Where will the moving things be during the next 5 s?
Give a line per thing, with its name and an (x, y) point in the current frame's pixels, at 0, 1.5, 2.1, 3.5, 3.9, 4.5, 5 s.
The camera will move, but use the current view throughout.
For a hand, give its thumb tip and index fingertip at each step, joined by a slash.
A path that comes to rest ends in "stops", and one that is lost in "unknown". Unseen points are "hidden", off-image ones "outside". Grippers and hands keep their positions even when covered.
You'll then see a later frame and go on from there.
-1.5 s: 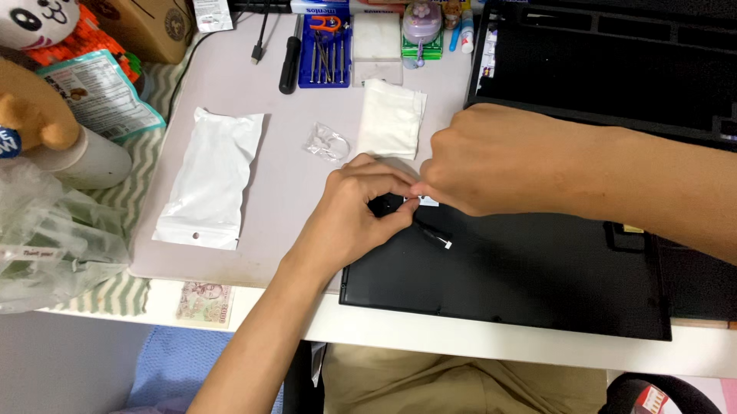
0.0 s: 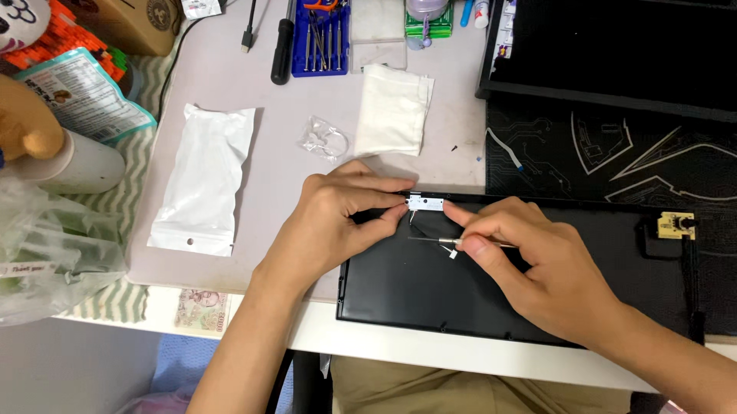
small silver precision screwdriver: (456, 241) (482, 202) (431, 198) hidden hidden hidden (485, 187)
left hand: (404, 213)/(412, 201) (412, 220)/(416, 219) (407, 222)/(418, 216) (431, 295)/(433, 217) (435, 296)/(437, 220) (437, 296)/(436, 215) (388, 222)/(392, 205)
right hand: (472, 245)/(463, 256) (500, 207)/(496, 204) (463, 184)/(477, 206) (445, 182)/(462, 204) (447, 183)/(459, 200) (441, 192)/(471, 203) (499, 204)/(503, 224)

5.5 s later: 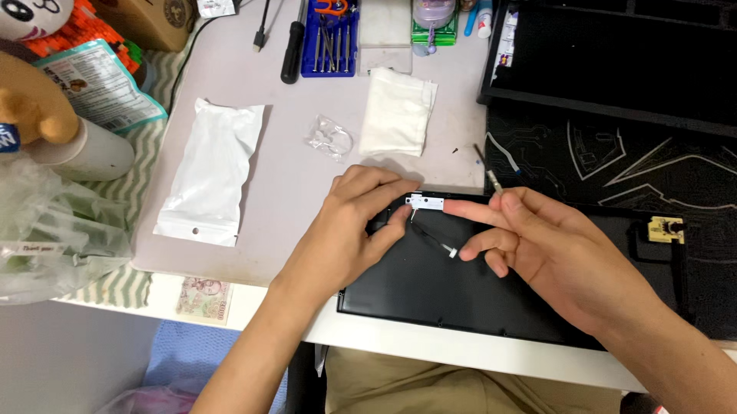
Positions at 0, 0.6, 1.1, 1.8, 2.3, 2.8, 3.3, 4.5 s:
small silver precision screwdriver: (495, 184) (498, 188) (496, 215) (435, 195) (437, 193) (433, 193) hidden hidden
small white circuit board with cable: (426, 202) (432, 209) (422, 218) (420, 227) stops
left hand: (409, 212)/(420, 183) (411, 213)/(433, 178) (412, 224)/(427, 200) (414, 219)/(423, 203) (410, 215)/(426, 205) (409, 212)/(428, 204) (404, 212)/(428, 207) (409, 213)/(424, 218)
right hand: (501, 196)/(486, 220) (516, 211)/(493, 209) (502, 224)/(499, 216) (451, 186)/(448, 194) (454, 185)/(449, 192) (454, 185)/(456, 201) (468, 178)/(461, 201) (426, 186)/(451, 185)

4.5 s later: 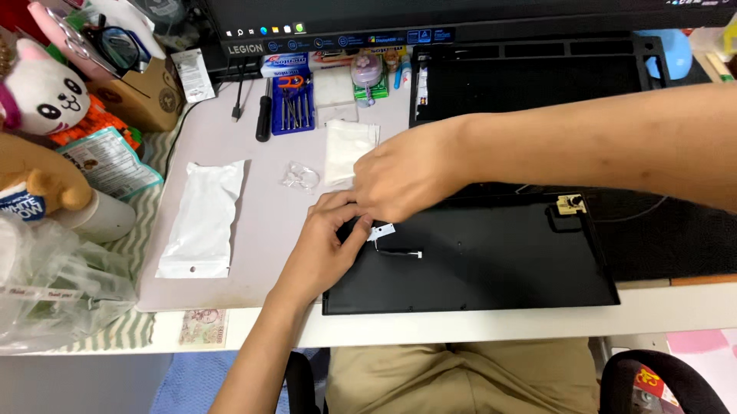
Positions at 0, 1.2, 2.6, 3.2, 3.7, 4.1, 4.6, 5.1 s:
left hand: (370, 218)/(383, 221) (370, 219)/(386, 214) (368, 221)/(383, 221) (371, 220)/(385, 216) (369, 220)/(386, 215) (367, 220)/(383, 213) (373, 218)/(388, 212) (385, 216)/(379, 221)
right hand: (381, 197)/(401, 194) (393, 190)/(421, 195) (365, 203)/(405, 195) (383, 196)/(406, 199) (381, 196)/(405, 194) (382, 202)/(399, 200) (382, 200)/(408, 193) (387, 194)/(401, 207)

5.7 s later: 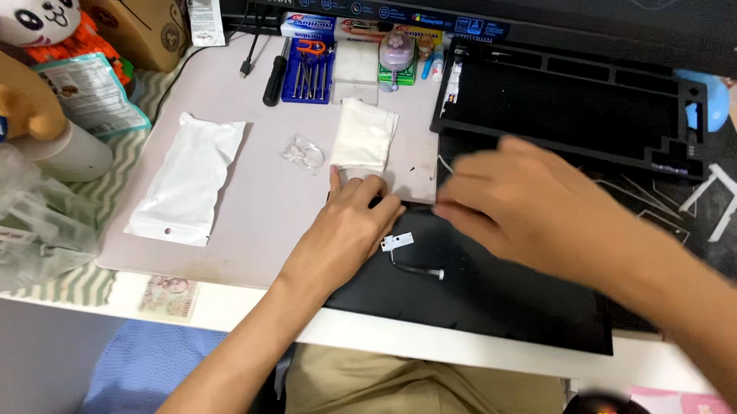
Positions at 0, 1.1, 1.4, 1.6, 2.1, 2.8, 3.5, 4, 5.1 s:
small silver precision screwdriver: hidden (661, 233) (657, 220) (663, 220) (658, 219) (627, 254) (599, 285) (612, 261) (654, 212)
left hand: (387, 213)/(385, 213) (395, 201)/(394, 203) (441, 243)/(437, 244) (485, 270)/(481, 269) (596, 316)/(585, 305) (594, 305)/(584, 301) (584, 300)/(571, 293) (585, 330)/(569, 317) (586, 304)/(573, 298)
right hand: (439, 218)/(461, 220) (644, 235)/(672, 212) (636, 214)/(654, 209) (641, 218)/(653, 215) (628, 217)/(663, 225) (605, 228)/(626, 237) (620, 286)/(603, 268) (619, 279)/(622, 270) (635, 217)/(649, 215)

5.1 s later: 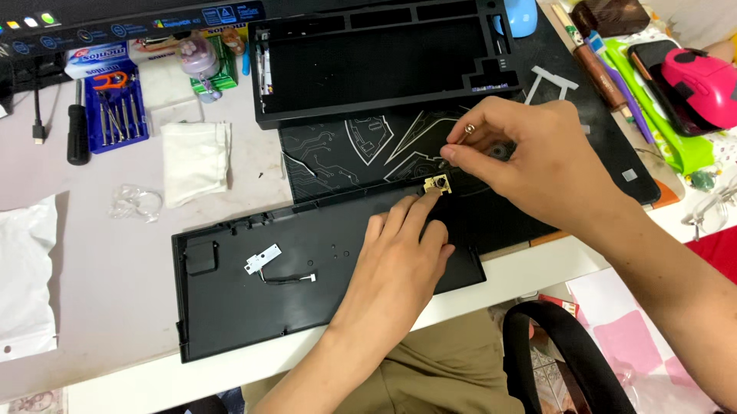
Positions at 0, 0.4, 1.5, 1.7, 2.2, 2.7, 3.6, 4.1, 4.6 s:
small silver precision screwdriver: (457, 144) (447, 162) (456, 148) (451, 143) (446, 137) (444, 135) (388, 201) (489, 128) (503, 141)
left hand: (447, 245)/(434, 245) (446, 245)/(433, 247) (448, 244)/(435, 246) (449, 244)/(435, 243) (450, 244)/(435, 246) (455, 263)/(440, 267) (360, 247)/(366, 232) (376, 207)/(382, 200) (434, 174)/(443, 177)
right hand: (446, 154)/(457, 148) (446, 156)/(453, 148) (458, 150)/(422, 102) (454, 136)/(424, 116) (449, 137)/(427, 104) (434, 160)/(429, 147) (393, 215)/(389, 204) (498, 134)/(487, 108) (506, 137)/(503, 125)

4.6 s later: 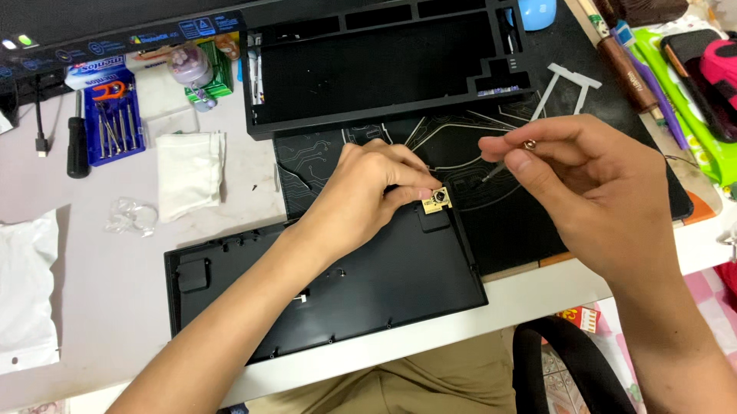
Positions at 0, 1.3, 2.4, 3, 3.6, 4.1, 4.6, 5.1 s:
small silver precision screwdriver: (507, 162) (463, 166) (435, 181) (438, 164) (430, 173) (434, 177) (477, 173) (456, 177)
left hand: (434, 191)/(444, 193) (430, 198)/(446, 195) (424, 197)/(434, 194) (443, 172)/(442, 164) (447, 170)/(439, 183) (439, 205)/(447, 187) (432, 215)/(443, 193) (429, 213)/(441, 196)
right hand: (510, 157)/(507, 143) (470, 154)/(467, 144) (445, 148)/(426, 151) (450, 158)/(439, 154) (421, 186)/(494, 162) (436, 177)/(470, 177) (477, 178)/(478, 176) (458, 181)/(469, 175)

